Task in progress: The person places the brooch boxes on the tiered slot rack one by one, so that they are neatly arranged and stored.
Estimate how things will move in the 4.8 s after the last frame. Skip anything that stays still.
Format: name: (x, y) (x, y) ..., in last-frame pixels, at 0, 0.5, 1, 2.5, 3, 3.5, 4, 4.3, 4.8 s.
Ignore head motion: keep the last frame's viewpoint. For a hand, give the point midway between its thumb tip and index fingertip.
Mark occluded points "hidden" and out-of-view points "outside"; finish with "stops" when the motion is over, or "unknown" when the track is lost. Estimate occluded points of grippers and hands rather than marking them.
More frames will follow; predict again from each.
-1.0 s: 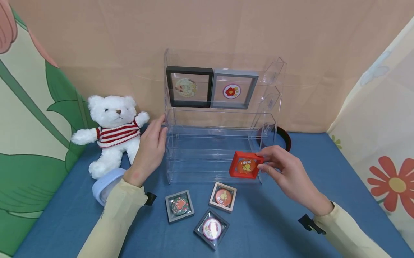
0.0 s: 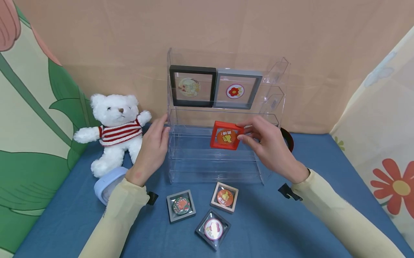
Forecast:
small red brooch box: (226, 136) (219, 129) (212, 121) (190, 118) (186, 121) stops
right hand: (236, 133) (228, 125) (220, 117) (195, 116) (191, 118) (190, 119) (195, 119) (204, 135) (217, 173)

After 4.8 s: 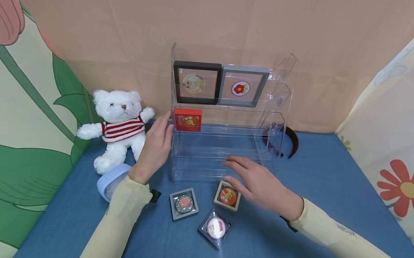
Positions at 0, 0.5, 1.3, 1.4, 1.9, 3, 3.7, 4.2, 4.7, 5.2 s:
small cream brooch box: (228, 196) (228, 196) (228, 195) (228, 195) (228, 196) (229, 197) (230, 199) (232, 199) (233, 195) (230, 186)
right hand: (221, 172) (230, 193) (229, 199) (229, 199) (230, 199) (229, 200) (233, 200) (235, 198) (237, 194) (235, 186)

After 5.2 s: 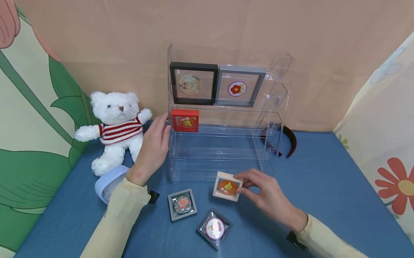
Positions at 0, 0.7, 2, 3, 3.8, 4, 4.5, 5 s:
small cream brooch box: (228, 186) (225, 156) (220, 116) (213, 115) (212, 120) stops
right hand: (233, 187) (232, 157) (226, 115) (218, 114) (216, 119) stops

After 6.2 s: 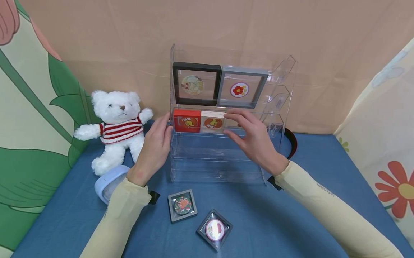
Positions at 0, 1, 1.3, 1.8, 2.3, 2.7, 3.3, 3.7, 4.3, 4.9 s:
right hand: (222, 125) (223, 156) (221, 169) (218, 192) (214, 208) (213, 220) (214, 225) stops

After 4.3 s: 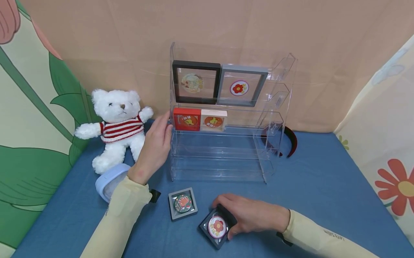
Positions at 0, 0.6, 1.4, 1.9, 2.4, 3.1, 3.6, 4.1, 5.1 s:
small black brooch box with flower badge: (217, 226) (218, 227) (219, 226) (220, 227) (220, 218) (225, 194) (233, 170) (239, 152) (246, 123)
right hand: (216, 222) (216, 224) (219, 220) (218, 218) (220, 211) (229, 189) (239, 167) (247, 150) (254, 122)

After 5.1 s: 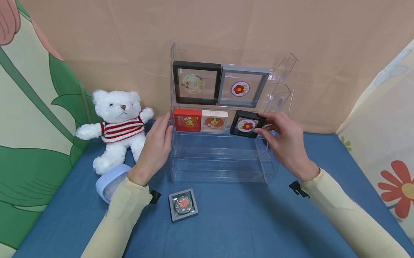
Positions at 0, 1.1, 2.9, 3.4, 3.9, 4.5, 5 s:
small black brooch box with flower badge: (247, 124) (242, 117) (239, 123) stops
right hand: (255, 123) (248, 115) (247, 121) (243, 129) (233, 144) (218, 163) (205, 175)

